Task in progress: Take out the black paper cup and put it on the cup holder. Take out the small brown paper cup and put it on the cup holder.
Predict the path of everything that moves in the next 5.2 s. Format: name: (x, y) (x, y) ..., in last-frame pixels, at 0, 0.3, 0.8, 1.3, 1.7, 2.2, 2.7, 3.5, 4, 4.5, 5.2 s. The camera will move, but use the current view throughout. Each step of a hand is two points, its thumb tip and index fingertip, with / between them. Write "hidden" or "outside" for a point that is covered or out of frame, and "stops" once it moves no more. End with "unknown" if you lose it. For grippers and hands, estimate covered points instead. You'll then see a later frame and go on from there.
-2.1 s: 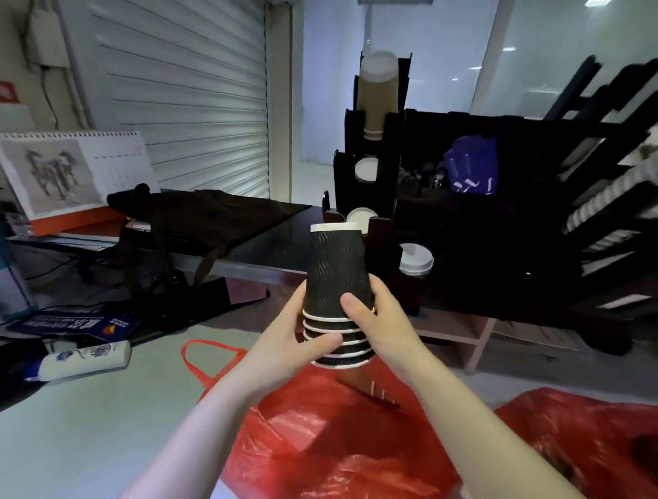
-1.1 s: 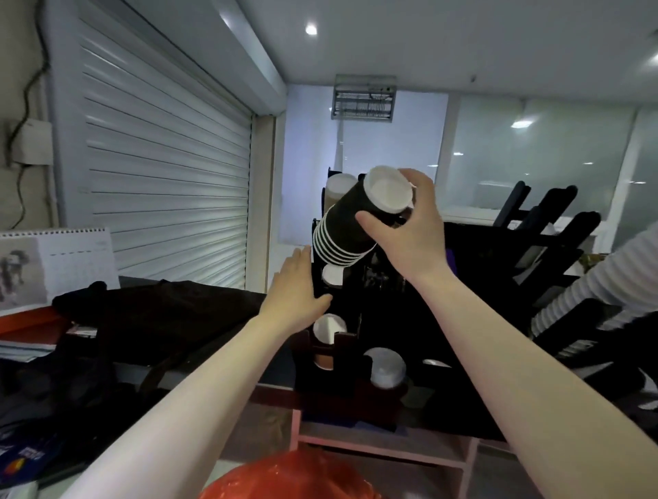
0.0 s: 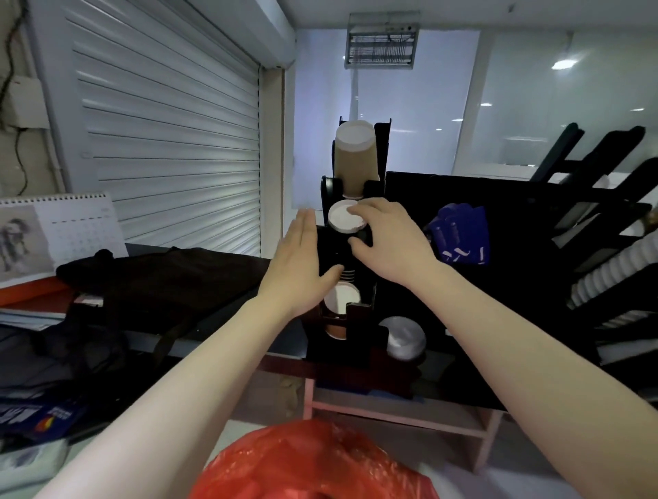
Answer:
stack of small brown paper cups: (352, 492) (352, 492) (352, 492) (352, 492) (350, 456) (354, 468) (373, 427) (405, 258) (362, 237) (341, 284) (326, 272)
red plastic bag: (314, 465) (314, 465) (314, 465) outside outside outside outside outside stops
left hand: (340, 264)/(307, 205) (319, 300)/(305, 243) (309, 494)/outside outside/(313, 455) (311, 491)/(312, 432) outside/(294, 457) outside/(262, 445) (274, 372)/(267, 315) (304, 327)/(302, 266) (300, 325)/(301, 268) (359, 431)/(367, 356)
right hand: (352, 237)/(350, 207) (374, 266)/(366, 247) outside outside/(359, 463) (349, 491)/(354, 424) outside/(346, 445) (378, 422)/(381, 411) (418, 278)/(464, 245) (338, 246)/(384, 170) (339, 295)/(342, 257) (403, 439)/(401, 391)

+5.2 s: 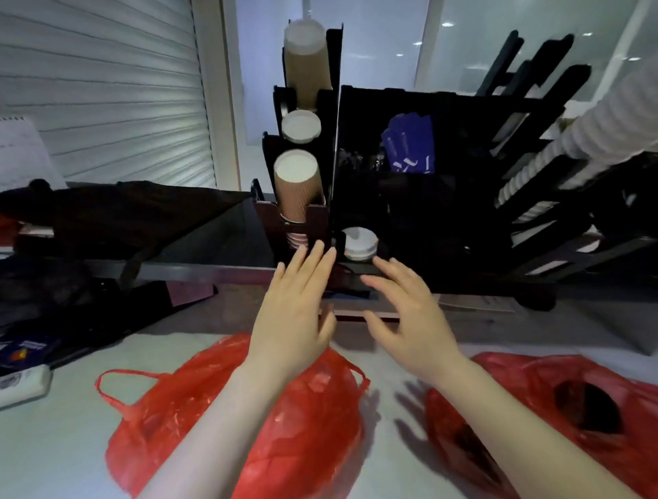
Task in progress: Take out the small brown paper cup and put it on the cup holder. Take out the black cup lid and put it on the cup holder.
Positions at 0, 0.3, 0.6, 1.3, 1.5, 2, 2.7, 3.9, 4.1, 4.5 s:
stack of black cup lids: (588, 407) (588, 407) (588, 407) (588, 407) (588, 407) (582, 418) (579, 415) (627, 377) (655, 354) outside
red plastic bag: (550, 422) (550, 422) (550, 422) (550, 422) (555, 441) (553, 443) (571, 442) (599, 443) stops
left hand: (326, 308)/(330, 248) (415, 355)/(423, 298) (536, 390)/(527, 341) (572, 447)/(557, 399) (567, 455)/(552, 404) (567, 473)/(548, 412) (588, 424)/(590, 413) (598, 382)/(610, 358) (619, 350)/(645, 332) outside
right hand: (362, 308)/(360, 276) (494, 381)/(484, 355) (645, 438)/(632, 411) (620, 448)/(585, 409) (623, 447)/(600, 419) (630, 472)/(589, 421) (600, 450)/(573, 397) (638, 381)/(634, 359) outside/(655, 348) outside

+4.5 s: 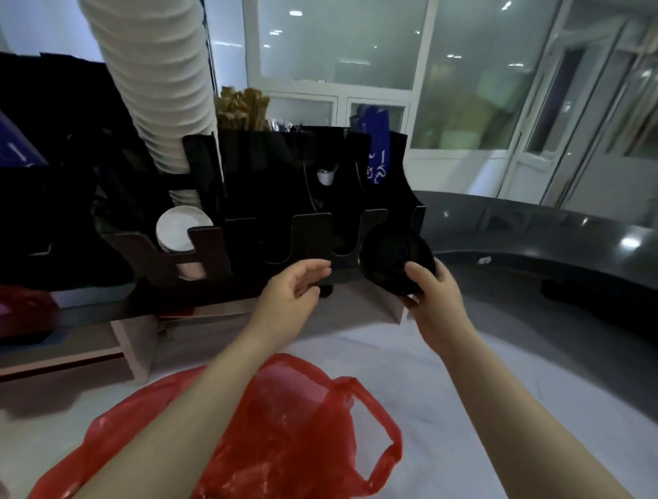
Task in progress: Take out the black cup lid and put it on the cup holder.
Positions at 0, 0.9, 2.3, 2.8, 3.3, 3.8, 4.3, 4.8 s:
stack of black cup lids: (396, 259) (403, 218) (398, 224) stops
stack of black cup lids: outside outside outside outside outside outside outside (232, 426)
red plastic bag: (236, 437) (236, 437) (236, 437) (226, 469) outside outside outside (272, 465)
left hand: (315, 288)/(332, 263) (349, 227)/(339, 185) (227, 370)/(239, 340) (166, 452)/(159, 406) (65, 480)/(73, 426) outside/(84, 456) (87, 486)/(87, 450) (129, 461)/(150, 447)
right hand: (402, 267)/(407, 252) (395, 217)/(383, 168) (326, 381)/(303, 378) (268, 442)/(274, 445) outside outside outside (250, 422)/(245, 405)

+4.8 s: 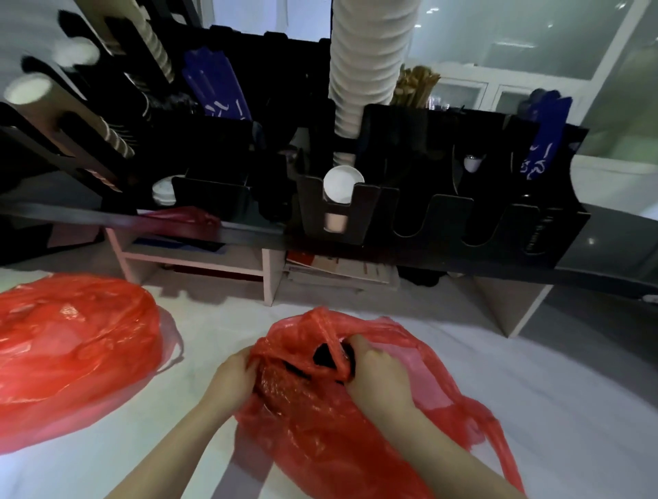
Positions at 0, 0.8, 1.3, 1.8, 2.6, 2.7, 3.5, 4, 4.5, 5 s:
stack of black cup lids: (335, 358) (334, 356) (370, 350) (436, 332) (478, 293) (493, 294) (542, 251) (564, 164) (551, 182) (545, 192)
red plastic bag: (355, 406) (386, 392) (385, 395) (377, 396) (376, 339) stops
left hand: (256, 354)/(269, 351) (284, 388)/(297, 356) (289, 364)/(302, 340) (309, 328)/(319, 293) (471, 286)/(452, 280) (472, 288)/(447, 280) (515, 238)/(522, 243) (496, 192)/(491, 159) (483, 211)/(477, 160) (478, 213)/(475, 162)
right hand: (349, 362)/(346, 347) (330, 379)/(332, 333) (365, 369)/(383, 315) (441, 335)/(464, 312) (506, 305)/(507, 286) (531, 302)/(540, 281) (525, 279)/(575, 230) (553, 195)/(588, 136) (541, 211)/(575, 140) (536, 221)/(547, 164)

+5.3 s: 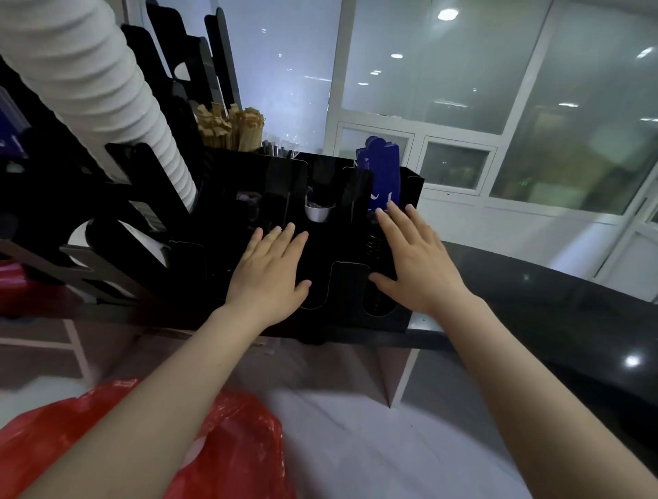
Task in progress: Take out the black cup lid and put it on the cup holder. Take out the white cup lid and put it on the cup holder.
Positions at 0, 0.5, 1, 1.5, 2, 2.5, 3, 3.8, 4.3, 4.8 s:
stack of white cup lids: (170, 431) (170, 431) (170, 431) (170, 431) (163, 404) (133, 447) (177, 406) (189, 382) (233, 308) (244, 332)
red plastic bag: (154, 448) (154, 448) outside (142, 495) (149, 483) outside outside (113, 493) stops
left hand: (311, 273)/(304, 220) (257, 342)/(259, 280) outside/(162, 422) (125, 448)/(153, 385) (131, 426)/(151, 381) (87, 442)/(112, 399) (96, 455)/(101, 412) (186, 380)/(179, 350) (209, 283)/(240, 297) (213, 301)/(243, 327)
right hand: (372, 273)/(381, 207) (326, 306)/(318, 249) (221, 478)/(214, 470) (200, 458)/(177, 415) (180, 422)/(180, 412) (140, 469)/(165, 413) (200, 396)/(197, 403) (195, 378)/(229, 337) (246, 341)/(243, 304) (251, 360)/(253, 320)

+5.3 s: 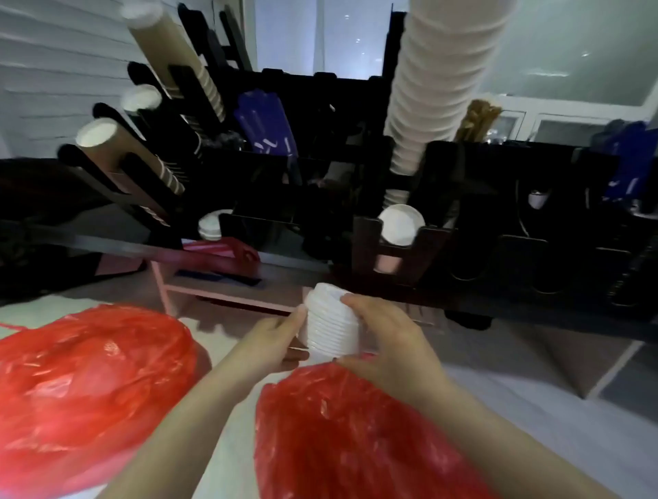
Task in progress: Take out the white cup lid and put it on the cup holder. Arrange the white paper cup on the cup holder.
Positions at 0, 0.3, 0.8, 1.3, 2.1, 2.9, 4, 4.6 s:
stack of white cup lids: (331, 322) (220, 264) (193, 177) (209, 207) stops
stack of white paper cups: (458, 31) (458, 31) (458, 31) (458, 31) (458, 31) (458, 31) outside outside
left hand: (303, 303)/(311, 328) (185, 269)/(206, 267) (123, 240)/(137, 216) (124, 254)/(138, 235) (122, 249)/(128, 215) (337, 134)/(334, 75) (450, 97)/(418, 35) (439, 81)/outside
right hand: (336, 360)/(342, 297) (213, 299)/(236, 241) (180, 202)/(200, 157) (205, 222)/(199, 189) (194, 227)/(197, 186) (399, 131)/(415, 113) (406, 3)/outside outside

